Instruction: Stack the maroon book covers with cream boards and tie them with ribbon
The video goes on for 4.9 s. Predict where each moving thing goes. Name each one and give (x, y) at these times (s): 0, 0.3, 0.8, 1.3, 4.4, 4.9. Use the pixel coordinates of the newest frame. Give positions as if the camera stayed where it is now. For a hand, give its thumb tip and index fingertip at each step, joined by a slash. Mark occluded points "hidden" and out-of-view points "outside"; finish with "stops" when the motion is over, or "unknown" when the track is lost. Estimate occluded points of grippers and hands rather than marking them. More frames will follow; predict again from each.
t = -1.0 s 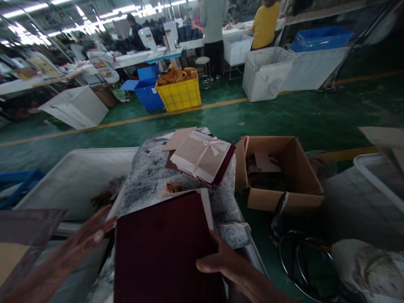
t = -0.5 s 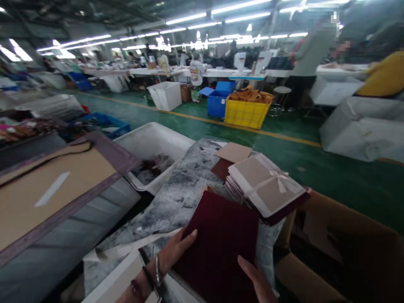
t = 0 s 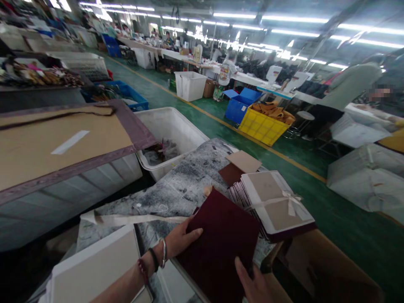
maroon cover with cream backing: (218, 246) (218, 249) (225, 258) (223, 255) (214, 250) (199, 223)
maroon cover with cream backing: hidden hidden hidden hidden (317, 296) (278, 283)
left hand: (203, 228)/(204, 219) (203, 231)/(202, 216) (196, 218)/(203, 216) (181, 208)/(201, 214) (178, 241)/(177, 232) (178, 244)/(180, 234)
right hand: (235, 270)/(232, 257) (241, 260)/(246, 256) (258, 261)/(252, 250) (255, 280)/(246, 276) outside unknown

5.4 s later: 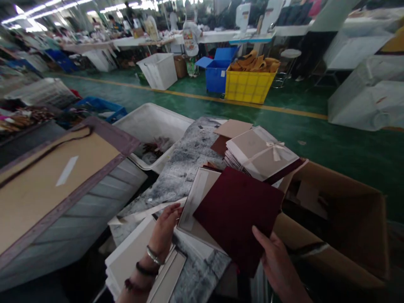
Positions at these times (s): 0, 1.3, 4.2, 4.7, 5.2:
maroon cover with cream backing: (240, 216) (216, 213) (209, 209) (211, 210) hidden
maroon cover with cream backing: (134, 252) (121, 220) (351, 162) (247, 195) (214, 208)
left hand: (181, 209)/(180, 205) (100, 244)/(102, 238) (195, 208)/(197, 207) (189, 204)/(191, 198) unknown
right hand: (252, 225)/(251, 214) (243, 209)/(231, 207) (330, 197)/(325, 195) (273, 208)/(262, 195) (243, 205)/(231, 200)

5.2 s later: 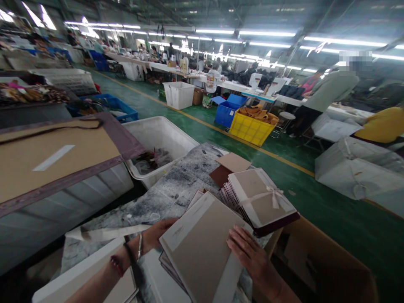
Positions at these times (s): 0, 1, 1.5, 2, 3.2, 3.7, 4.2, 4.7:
maroon cover with cream backing: (205, 248) (262, 232) stops
cream ribbon: (110, 232) (125, 230) (125, 220) (133, 220) (201, 231) (215, 226) (224, 234) (215, 237)
right hand: (238, 253)/(227, 243) (248, 292)/(246, 284) (244, 274)/(239, 279) (266, 277)/(274, 295) (235, 256)/(235, 261) (227, 235)/(233, 235) (242, 230)/(248, 251) (233, 254)/(236, 244)

